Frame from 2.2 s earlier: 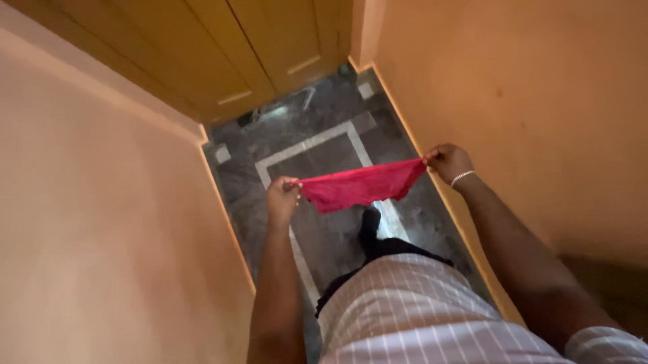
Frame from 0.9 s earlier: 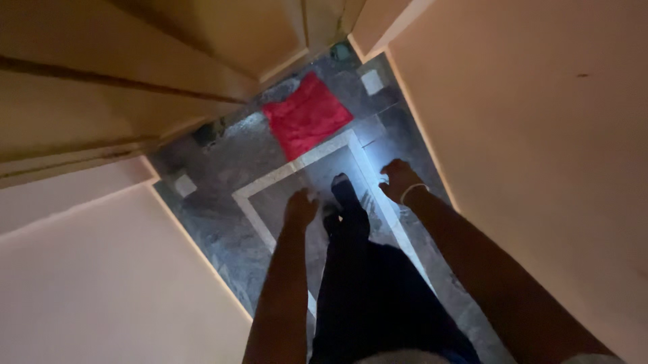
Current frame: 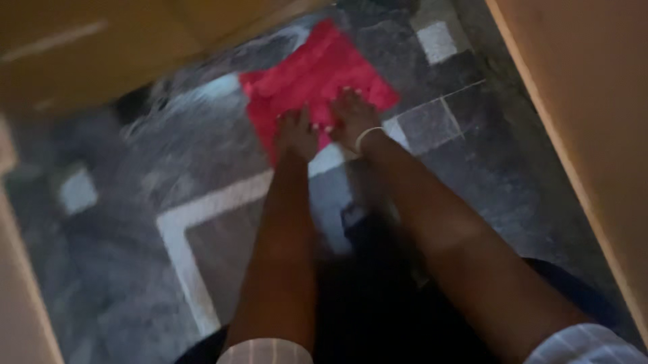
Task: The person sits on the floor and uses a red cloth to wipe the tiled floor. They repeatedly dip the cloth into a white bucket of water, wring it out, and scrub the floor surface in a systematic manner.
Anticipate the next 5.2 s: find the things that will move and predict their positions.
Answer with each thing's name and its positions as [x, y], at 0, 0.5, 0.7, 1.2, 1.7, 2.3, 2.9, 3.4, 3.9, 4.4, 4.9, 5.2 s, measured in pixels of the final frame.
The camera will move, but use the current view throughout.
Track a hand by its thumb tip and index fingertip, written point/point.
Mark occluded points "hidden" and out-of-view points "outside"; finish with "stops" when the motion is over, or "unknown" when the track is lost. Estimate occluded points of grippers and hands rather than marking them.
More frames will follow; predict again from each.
red cloth: [317, 89] [332, 176] [339, 161] [315, 102] [318, 83] [347, 33] [340, 57] [274, 71] [355, 41] [342, 71] [391, 83] [409, 60]
left hand: [317, 126]/[304, 103] [312, 229]/[289, 204] [325, 209]/[308, 187] [329, 170]/[299, 143] [304, 150]/[302, 137] [283, 92]/[272, 83] [264, 103]/[261, 96] [276, 101]/[274, 94] [285, 106]/[283, 101] [301, 109]/[299, 103] [304, 117]/[302, 112] [296, 106]/[298, 102]
right hand: [330, 133]/[335, 101] [356, 195]/[366, 159] [353, 178]/[361, 146] [358, 97]/[372, 64] [319, 113]/[328, 92] [327, 31]/[350, 8] [341, 41]/[356, 14] [277, 104]/[268, 66] [354, 15]/outside [333, 81]/[346, 50] [396, 66]/[426, 47] [408, 40]/[442, 35]

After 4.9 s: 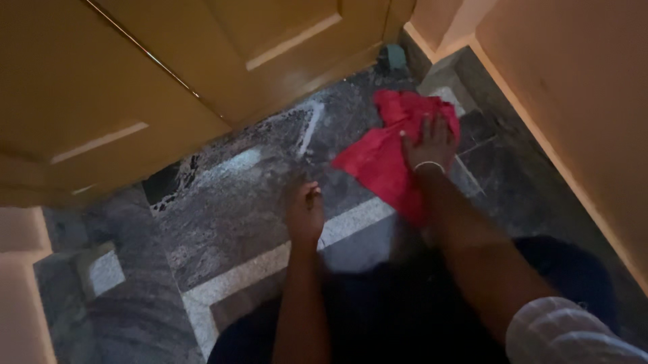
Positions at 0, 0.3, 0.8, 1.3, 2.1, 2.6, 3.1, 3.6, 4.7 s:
red cloth: [400, 150] [415, 125] [250, 181] [369, 133] [409, 168] [391, 137] [417, 114] [465, 188] [389, 166]
left hand: [319, 191]/[316, 186] [310, 180]/[311, 176] [269, 186]/[270, 182] [275, 185]/[275, 181] [400, 204]/[399, 195] [380, 160]/[370, 148] [453, 121]/[426, 99] [460, 213]/[464, 184] [404, 174]/[372, 154]
right hand: [403, 133]/[429, 113] [410, 107]/[441, 100] [263, 180]/[246, 154] [366, 127]/[387, 102] [482, 182]/[490, 170] [458, 205]/[456, 195] [457, 171]/[453, 161] [470, 172]/[466, 168] [460, 187]/[462, 181]

